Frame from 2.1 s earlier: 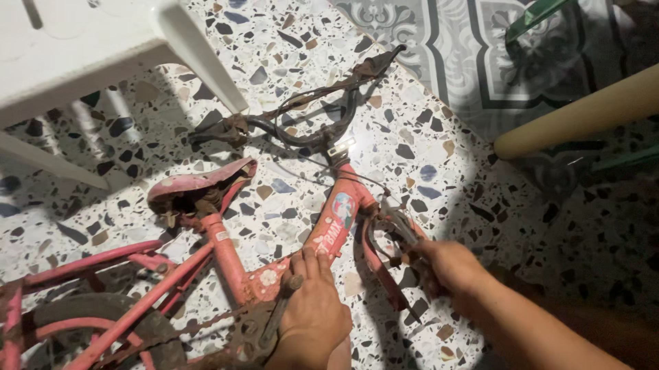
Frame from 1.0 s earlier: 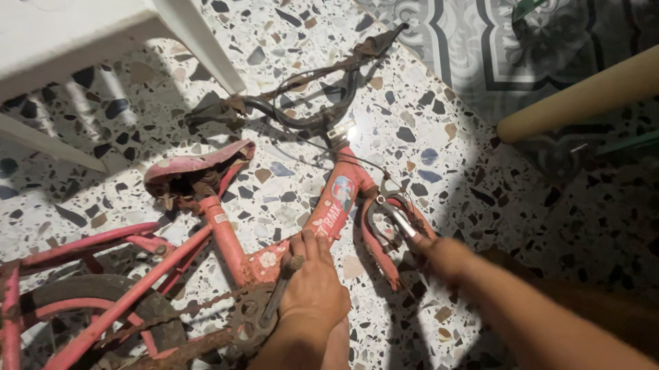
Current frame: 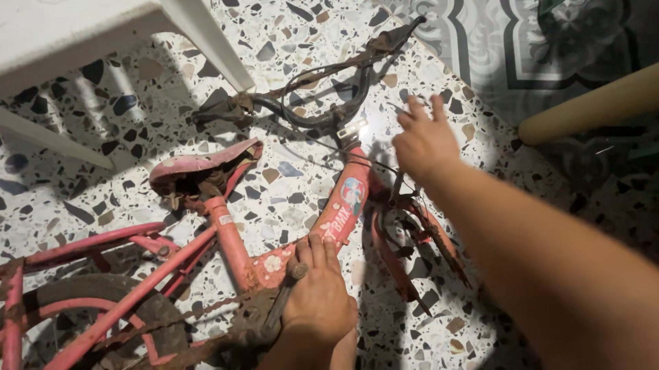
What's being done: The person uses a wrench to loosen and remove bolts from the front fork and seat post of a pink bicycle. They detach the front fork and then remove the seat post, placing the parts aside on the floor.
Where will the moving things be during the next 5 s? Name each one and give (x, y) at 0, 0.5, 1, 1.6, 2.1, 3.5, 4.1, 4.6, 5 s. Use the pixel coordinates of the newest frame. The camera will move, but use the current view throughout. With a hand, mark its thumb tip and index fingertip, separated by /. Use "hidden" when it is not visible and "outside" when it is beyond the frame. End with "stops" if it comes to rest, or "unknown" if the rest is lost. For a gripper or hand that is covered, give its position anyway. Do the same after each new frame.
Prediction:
silver wrench: (398, 181) (372, 167) (411, 216) (421, 231) (419, 232) (372, 131) (386, 207) (375, 219) (388, 251)
left hand: (346, 299)/(322, 239) (350, 301)/(324, 241) (349, 302)/(323, 243) (346, 296)/(325, 241) (356, 298)/(329, 237) (371, 273)/(347, 222) (358, 243)/(350, 207) (352, 256)/(345, 253) (385, 292)/(382, 286)
right hand: (403, 152)/(403, 152) (389, 169)/(383, 163) (419, 241)/(420, 233) (435, 244)/(433, 252) (429, 244)/(422, 256) (364, 156)/(386, 105) (329, 224)/(330, 215) (352, 243)/(354, 227) (391, 235)/(391, 231)

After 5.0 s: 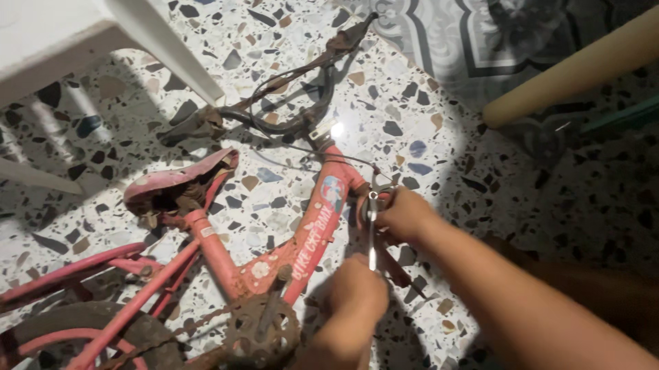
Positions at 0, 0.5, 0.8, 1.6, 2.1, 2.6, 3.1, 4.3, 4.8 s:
silver wrench: (372, 236) (399, 239) (409, 237) (411, 174) (395, 174) (400, 199) (402, 191) (392, 185) (366, 114)
left hand: (373, 276)/(370, 271) (423, 275)/(422, 268) (453, 292)/(433, 263) (371, 235)/(358, 210) (376, 230)/(363, 194) (320, 244)/(304, 215) (324, 247)/(304, 219) (331, 246)/(310, 222) (325, 241)/(309, 217)
right hand: (373, 221)/(373, 218) (401, 221)/(401, 210) (413, 247)/(411, 240) (447, 172)/(428, 169) (409, 158)/(401, 160) (414, 207)/(407, 205) (414, 198)/(414, 197) (406, 181)/(399, 182) (366, 171)/(375, 170)

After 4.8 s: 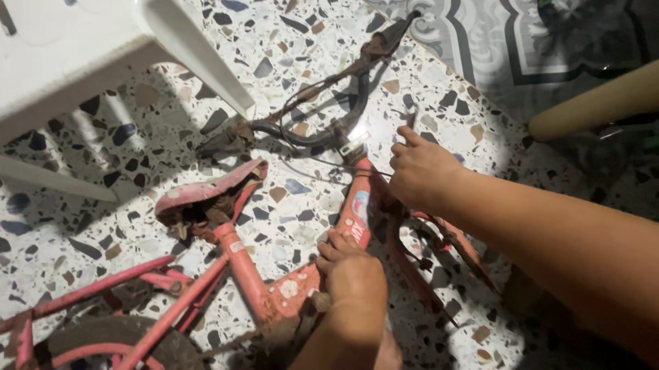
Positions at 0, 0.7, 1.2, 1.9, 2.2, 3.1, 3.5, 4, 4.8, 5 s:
silver wrench: (409, 128) (430, 230) (433, 238) (427, 239) (433, 244) (408, 226) (414, 221) (405, 219) (402, 173) (372, 167)
left hand: (355, 260)/(339, 232) (358, 265)/(338, 236) (359, 269)/(340, 240) (361, 265)/(341, 236) (351, 273)/(340, 236) (322, 251)/(318, 210) (323, 252)/(317, 213) (324, 249)/(316, 213) (319, 244)/(313, 205) (320, 244)/(312, 206)
right hand: (404, 190)/(413, 189) (436, 248)/(430, 255) (439, 245)/(434, 258) (428, 246)/(425, 259) (432, 247)/(427, 257) (414, 242)/(407, 241) (425, 235)/(414, 236) (416, 236)/(407, 240) (435, 163)/(422, 163) (362, 141)/(358, 140)

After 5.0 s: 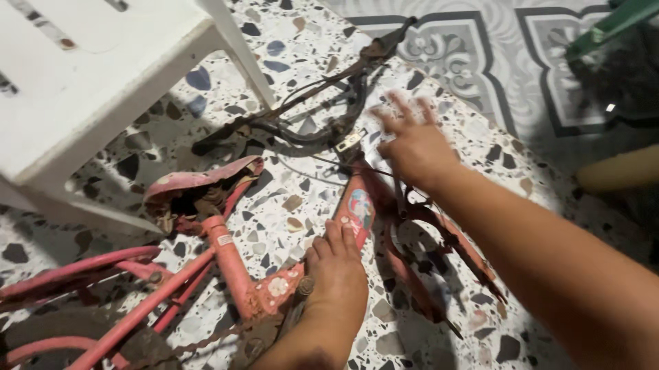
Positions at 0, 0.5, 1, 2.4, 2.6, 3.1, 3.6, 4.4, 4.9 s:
silver wrench: (397, 185) (342, 171) hidden (440, 221) (434, 206) (433, 192) (434, 195) (454, 188) (443, 200)
left hand: (347, 262)/(339, 224) (343, 260)/(337, 218) (349, 283)/(337, 223) (396, 227)/(400, 208) (391, 222)/(399, 205) (395, 222)/(396, 206) (396, 225)/(398, 207) (411, 207)/(405, 207) (398, 206)/(394, 203)
right hand: (387, 160)/(383, 160) (350, 195)/(341, 168) (391, 250)/(385, 246) (466, 238)/(448, 223) (484, 218)/(449, 204) (466, 181)/(443, 187) (429, 212)/(425, 198) (451, 194)/(454, 188) (442, 202)/(440, 198)

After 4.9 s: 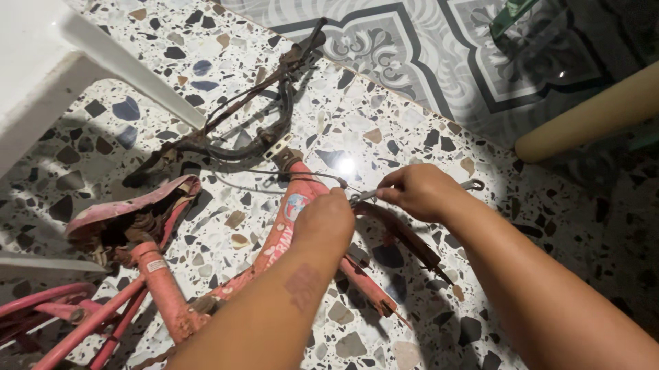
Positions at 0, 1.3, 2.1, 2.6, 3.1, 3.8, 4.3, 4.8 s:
silver wrench: (381, 193) (370, 200) (380, 174) (306, 183) (236, 200) (283, 249) (322, 291) (346, 248)
left hand: (339, 206)/(336, 204) (339, 233)/(338, 209) (343, 233)/(341, 208) (338, 249)/(304, 201) (289, 243)/(273, 235) (293, 294)/(284, 283) outside (342, 267)/(344, 220)
right hand: (378, 196)/(380, 192) (366, 209)/(377, 198) (406, 125)/(408, 133) (266, 153)/(267, 148) (251, 208)/(240, 199) (265, 276)/(267, 262) (319, 317)/(304, 310) (358, 301)/(360, 250)

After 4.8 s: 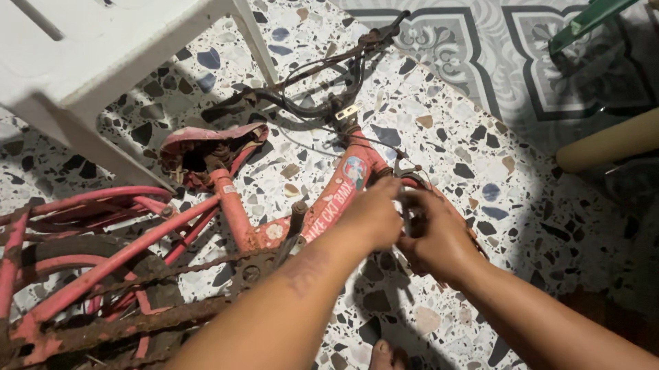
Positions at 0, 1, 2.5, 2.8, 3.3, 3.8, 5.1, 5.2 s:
silver wrench: (395, 199) (431, 154) (450, 153) (448, 154) (445, 157) (445, 152) (376, 182) (378, 185)
left hand: (393, 210)/(400, 172) (364, 217)/(358, 165) (363, 221)/(361, 173) (362, 220)/(361, 173) (363, 223)/(360, 173) (361, 224)/(360, 172) (370, 281)/(381, 258) (359, 295)/(367, 272)
right hand: (401, 242)/(407, 203) (484, 142)/(462, 142) (489, 119)/(497, 112) (482, 120)/(492, 114) (486, 123)/(485, 122) (483, 114)/(480, 120) (315, 228)/(318, 211) (323, 242)/(324, 224)

